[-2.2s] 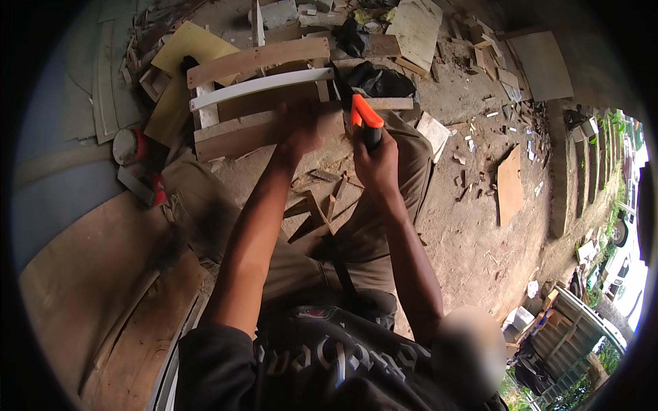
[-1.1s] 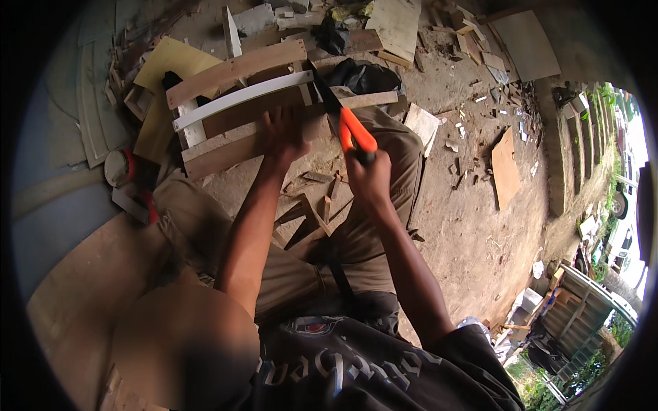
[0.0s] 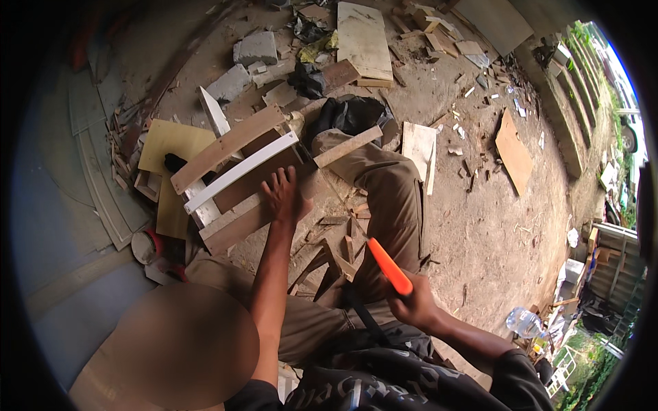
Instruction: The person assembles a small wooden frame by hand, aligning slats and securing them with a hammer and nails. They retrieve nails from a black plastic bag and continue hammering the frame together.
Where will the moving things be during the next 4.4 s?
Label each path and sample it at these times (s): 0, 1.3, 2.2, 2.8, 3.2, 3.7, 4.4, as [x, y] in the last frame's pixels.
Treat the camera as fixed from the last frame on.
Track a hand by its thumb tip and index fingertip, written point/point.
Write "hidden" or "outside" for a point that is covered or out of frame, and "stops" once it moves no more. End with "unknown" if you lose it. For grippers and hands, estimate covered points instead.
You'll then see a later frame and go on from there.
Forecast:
hand saw with orange handle: [367, 239] [358, 205] [353, 196] [372, 227] [344, 190] [318, 143] [322, 150]
right hand: [385, 289]/[384, 280] [377, 253]/[377, 256] [367, 230]/[371, 239] [392, 263]/[396, 275] [359, 226]/[363, 234] [326, 171]/[333, 176] [330, 177]/[334, 180]

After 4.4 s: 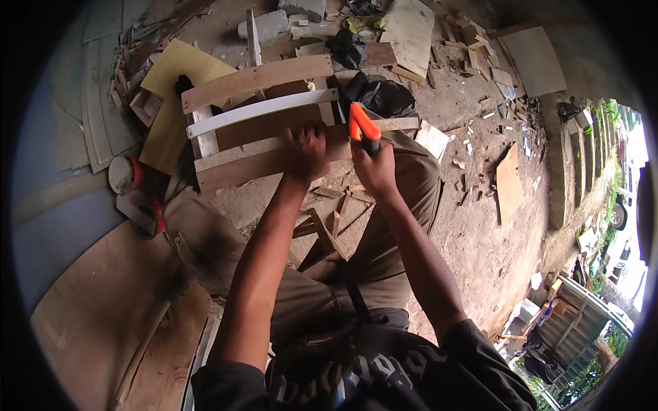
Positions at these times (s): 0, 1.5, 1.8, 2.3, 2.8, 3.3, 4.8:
hand saw with orange handle: [357, 116] [389, 149] [361, 125] [356, 120] [354, 120] [353, 122] [350, 126]
narrow bare wooden slat: [267, 145] [263, 131] [268, 132] stops
left hand: [324, 160]/[322, 121] [199, 155]/[190, 150] [196, 156]/[194, 154] [200, 158]/[198, 158] [197, 161]/[196, 162] [194, 163]/[195, 166] [195, 163]/[192, 161]
right hand: [357, 146]/[358, 150] [378, 166]/[381, 161] [354, 139]/[361, 137] [347, 134]/[350, 132] [345, 140]/[345, 133] [346, 139]/[345, 131] [339, 144]/[340, 139]

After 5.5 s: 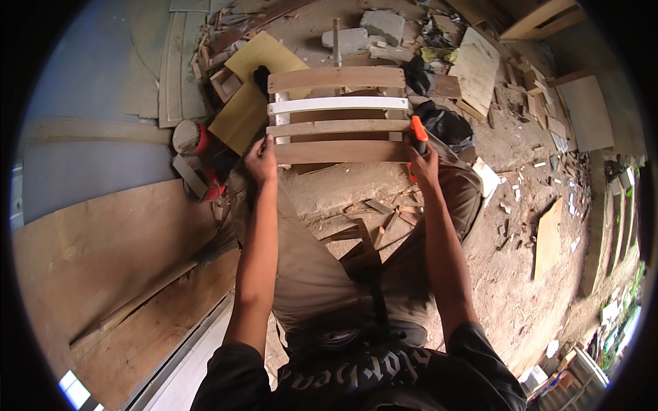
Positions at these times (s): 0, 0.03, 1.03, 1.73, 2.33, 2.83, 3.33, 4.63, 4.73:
hand saw with orange handle: [418, 130] [418, 130] [419, 136] [424, 134] [427, 138] [424, 130] [424, 129] [499, 179] [493, 179]
left hand: [269, 136]/[267, 137] [269, 136]/[267, 137] [264, 143]/[263, 142] [261, 144]/[261, 145] [263, 148]/[264, 151] [268, 140]/[270, 145] [270, 137]/[272, 144] [396, 146]/[393, 127] [406, 140]/[405, 116]
right hand: [407, 140]/[408, 134] [407, 141]/[408, 136] [408, 143]/[408, 142] [412, 138]/[413, 140] [415, 142]/[416, 142] [414, 135]/[416, 140] [411, 136]/[413, 135] [503, 180]/[484, 181] [487, 174]/[474, 183]

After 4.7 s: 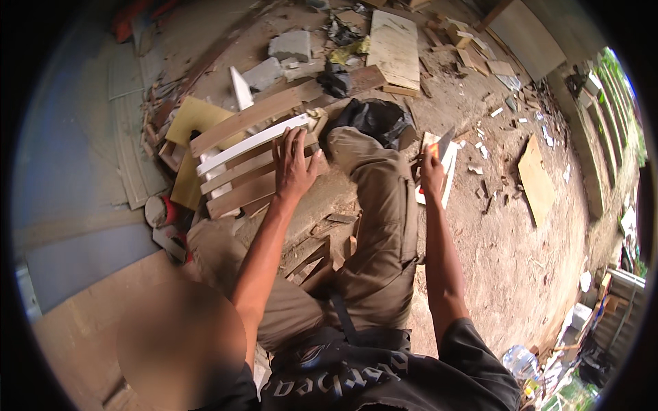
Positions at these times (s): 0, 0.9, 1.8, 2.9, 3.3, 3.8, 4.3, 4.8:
narrow bare wooden slat: [252, 164] [295, 147] stops
large black plastic bag: [374, 121] [376, 118] [378, 131] [402, 137] [401, 137] [403, 148] stops
left hand: [318, 152]/[307, 132] [335, 112]/[336, 102] [304, 99]/[312, 106] [298, 102]/[308, 107] [300, 102]/[308, 107] stops
right hand: [426, 148]/[419, 161] [376, 135]/[373, 124] [362, 146]/[358, 139] [388, 139]/[391, 131] [377, 143]/[378, 137] [380, 145]/[382, 142] [376, 150]/[374, 144] [370, 148]/[369, 144]

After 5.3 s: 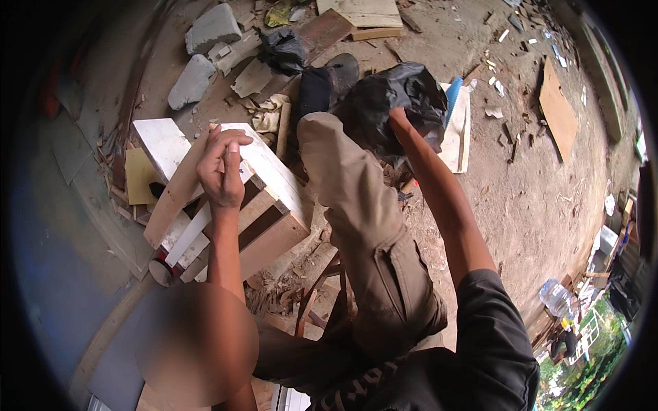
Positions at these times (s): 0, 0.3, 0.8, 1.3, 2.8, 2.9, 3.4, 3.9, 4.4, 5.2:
large black plastic bag: [396, 108] [388, 105] [405, 108] [405, 108] [405, 108] [405, 108] [399, 93] [395, 94] [401, 87] [402, 104]
metal nails: hidden hidden [465, 206] [419, 195] hidden hidden hidden hidden hidden hidden
left hand: [231, 145]/[246, 141] [234, 139]/[245, 135] [460, 213]/[461, 192] [410, 185]/[415, 183] [431, 181]/[408, 164] [437, 186]/[419, 176] [448, 146]/[447, 148] [422, 135]/[425, 135] [411, 103]/[376, 93] [350, 72]/[346, 75]
right hand: [376, 100]/[375, 99] [412, 82]/[414, 82] [462, 223]/[458, 206] [415, 189]/[415, 179] [423, 131]/[409, 125] [411, 126]/[403, 122] [401, 95]/[403, 90] [360, 99]/[365, 79] [391, 95]/[404, 61] [435, 77]/[427, 84]

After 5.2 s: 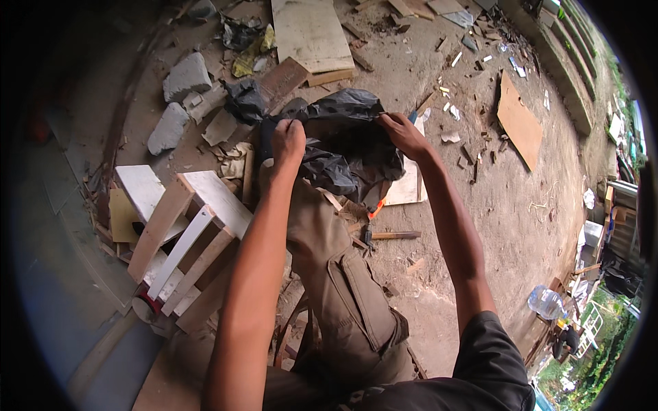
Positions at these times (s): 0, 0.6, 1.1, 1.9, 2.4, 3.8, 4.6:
large black plastic bag: [344, 144] [384, 397] [371, 364] [367, 362] [363, 364] [359, 366] [357, 386]
left hand: [298, 119]/[298, 122] [311, 368]/[317, 349] [309, 330]/[321, 317] [314, 352]/[310, 315] [302, 333]/[320, 323] [300, 340]/[320, 330] [304, 359]/[290, 329]
right hand: [375, 114]/[372, 121] [424, 361]/[429, 336] [359, 374]/[345, 366] [362, 355]/[355, 344] [368, 353]/[363, 345] [364, 357]/[359, 350] [355, 380]/[353, 373]

